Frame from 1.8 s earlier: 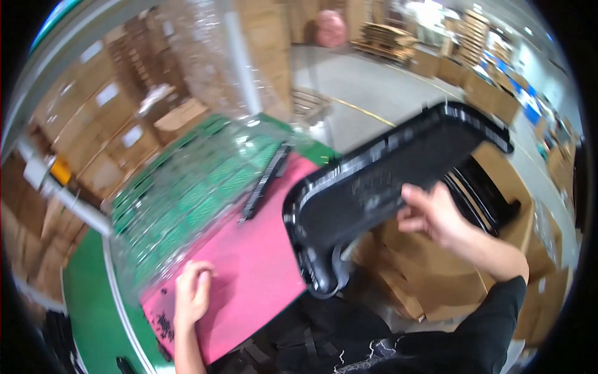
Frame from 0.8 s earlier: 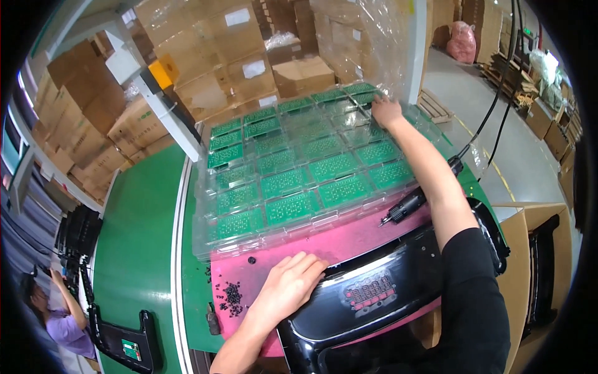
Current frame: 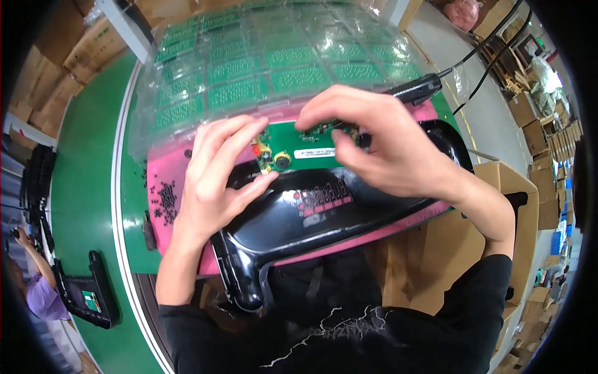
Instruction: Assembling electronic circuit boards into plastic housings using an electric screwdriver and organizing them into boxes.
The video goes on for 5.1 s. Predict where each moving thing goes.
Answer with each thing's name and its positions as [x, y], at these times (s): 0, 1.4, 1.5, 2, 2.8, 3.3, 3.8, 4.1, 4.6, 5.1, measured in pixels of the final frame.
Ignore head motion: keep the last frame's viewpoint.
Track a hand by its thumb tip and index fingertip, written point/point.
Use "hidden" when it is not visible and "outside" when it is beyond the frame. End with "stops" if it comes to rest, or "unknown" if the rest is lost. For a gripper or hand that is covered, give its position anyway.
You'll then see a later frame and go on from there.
green circuit board: [306, 146] [322, 213] [318, 204] [315, 194] [320, 191] [315, 181] stops
black electric screwdriver: [404, 93] [404, 93] [404, 93] [404, 93] [404, 93] [401, 96] [378, 70] [390, 116] [348, 146] [360, 156]
left hand: [267, 172]/[261, 118] [287, 239]/[288, 194] [286, 235]/[287, 190] [283, 227]/[283, 180] [290, 222]/[285, 180] [197, 206]/[190, 197] [192, 194]/[195, 189] [250, 169]/[249, 159] [286, 181]/[279, 167] [284, 176]/[283, 155]
right hand: [338, 130]/[314, 117] [361, 217]/[356, 182] [359, 212]/[354, 178] unknown

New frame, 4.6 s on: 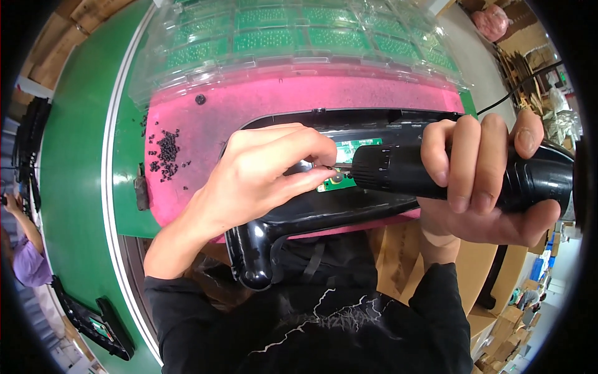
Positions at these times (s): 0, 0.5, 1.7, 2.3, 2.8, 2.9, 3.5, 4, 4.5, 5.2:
black electric screwdriver: [453, 172] [470, 190] [460, 127] [446, 216] [437, 182] [437, 173] [431, 134] [427, 130] [444, 205] [429, 190]
left hand: [328, 173]/[326, 157] [322, 165]/[328, 140] [286, 173]/[319, 165] [329, 180]/[341, 158] [318, 161]/[328, 146] [310, 158]/[322, 145] [303, 142]/[302, 133] [307, 142]/[305, 133] [325, 164]/[326, 154] [323, 155]/[325, 141]
right hand: [552, 240]/[534, 142] [535, 278]/[543, 177] [485, 137]/[442, 96] [530, 296]/[545, 185] [533, 245]/[504, 127] [527, 221]/[483, 111] [458, 128]/[402, 80] [382, 140]/[364, 81] [544, 278]/[544, 193] [488, 214]/[436, 138]

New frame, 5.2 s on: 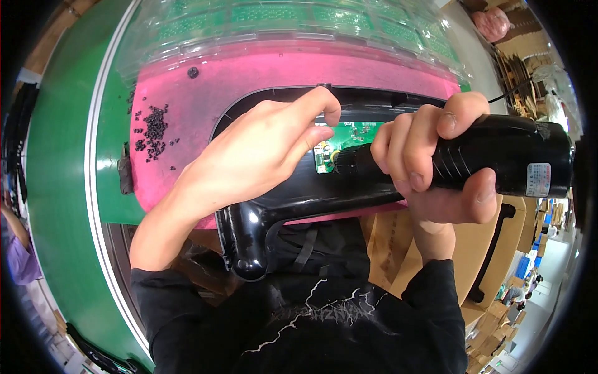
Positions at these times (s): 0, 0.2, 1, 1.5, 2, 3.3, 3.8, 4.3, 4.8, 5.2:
black electric screwdriver: [448, 157] [439, 148] [479, 181] [493, 164] [478, 160] [469, 192] [484, 163] [474, 150] [481, 154] [482, 160]
left hand: [322, 131]/[325, 118] [316, 140]/[322, 117] [335, 161]/[348, 136] [257, 105]/[245, 70] [294, 123]/[299, 91] [325, 170]/[334, 152] [311, 208]/[332, 200] [311, 205]/[337, 198] [310, 205]/[338, 195] [305, 201]/[327, 190]
right hand: [508, 182]/[450, 108] [471, 172]/[420, 107] [541, 238]/[516, 139] [530, 179]/[496, 120] [533, 189]/[507, 130] [530, 276]/[549, 189] [528, 192]/[501, 131] [521, 173]/[488, 122] [530, 183]/[498, 118] [530, 197]/[503, 137]

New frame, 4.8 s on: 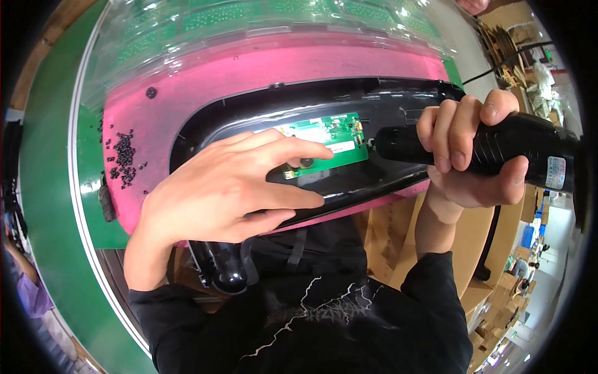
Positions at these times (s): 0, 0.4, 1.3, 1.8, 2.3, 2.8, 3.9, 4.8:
glossy black plastic housing: [322, 151] [322, 151] [322, 151] [322, 151] [322, 151] [322, 151] [333, 115] [38, 243]
glossy black plastic housing: hidden hidden hidden hidden hidden hidden [500, 242] [427, 199]
green circuit board: [323, 145] [323, 145] [323, 145] [323, 145] [323, 145] [323, 145] [274, 138] hidden
black electric screwdriver: [472, 148] [474, 155] [445, 208] [475, 162] [474, 149] [466, 140] [381, 18] [381, 18]
left hand: [284, 214]/[312, 202] [279, 210]/[300, 197] [291, 194]/[292, 176] [289, 181]/[307, 155] [274, 185]/[288, 171] [280, 199]/[295, 188] [176, 120]/[168, 114] [39, 223]/[38, 220]
right hand: [532, 182]/[491, 103] [532, 200]/[498, 127] [516, 305]/[535, 225] [547, 222]/[520, 132] [522, 164]/[479, 110] [506, 158]/[462, 96] [510, 131]/[517, 119] [435, 200]/[440, 199]

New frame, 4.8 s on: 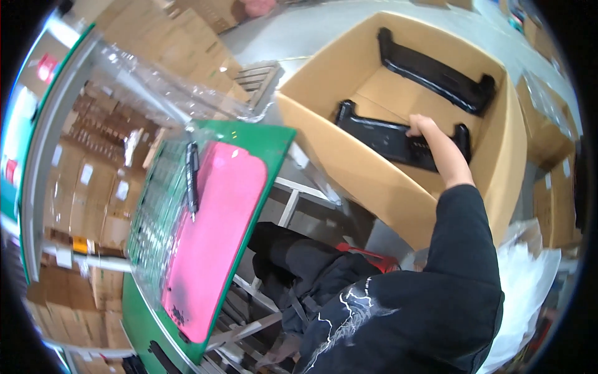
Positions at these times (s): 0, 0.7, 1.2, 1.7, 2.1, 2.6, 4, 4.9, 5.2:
glossy black plastic housing: [400, 142] [377, 43] [296, 31] [224, 233] [227, 235] [226, 240] [235, 254] stops
green circuit board: hidden hidden hidden hidden hidden [128, 255] [193, 263] [211, 263] [212, 262]
left hand: outside [150, 308]/[147, 301] [172, 254]/[173, 248] [188, 264]/[184, 258] [194, 260]/[191, 258] [190, 262]/[187, 259] [193, 284]/[174, 268] [211, 283]/[194, 269] [211, 283]/[194, 268]
right hand: [402, 134]/[406, 125] [382, 24]/[374, 19] [303, 16]/[302, 11] [236, 230]/[250, 239] [147, 257]/[139, 252] [137, 258]/[130, 252] [204, 259]/[183, 243] [219, 255]/[203, 242] [218, 254]/[204, 241]

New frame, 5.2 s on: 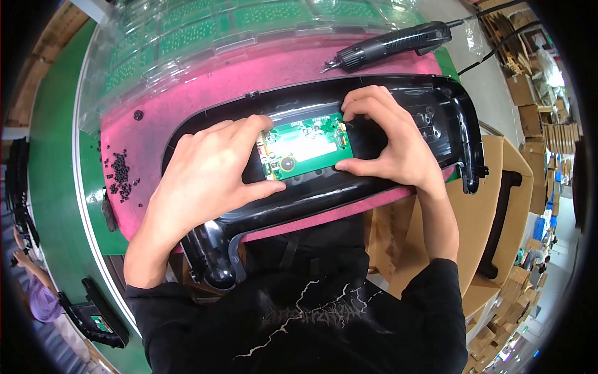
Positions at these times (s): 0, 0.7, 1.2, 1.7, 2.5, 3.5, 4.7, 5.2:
black electric screwdriver: [392, 46] [392, 46] [392, 46] [385, 42] [392, 67] [462, 209] [419, 219] [451, 203]
left hand: [271, 184]/[266, 126] [269, 182]/[265, 123] [264, 183]/[258, 124] [271, 194]/[259, 116] [266, 158]/[244, 138] [265, 156]/[267, 152] [274, 174]/[270, 162] [272, 184]/[273, 170]
right hand: [346, 161]/[353, 118] [345, 157]/[349, 115] [340, 160]/[343, 111] [417, 18]/[429, 5] [456, 30]/outside unknown

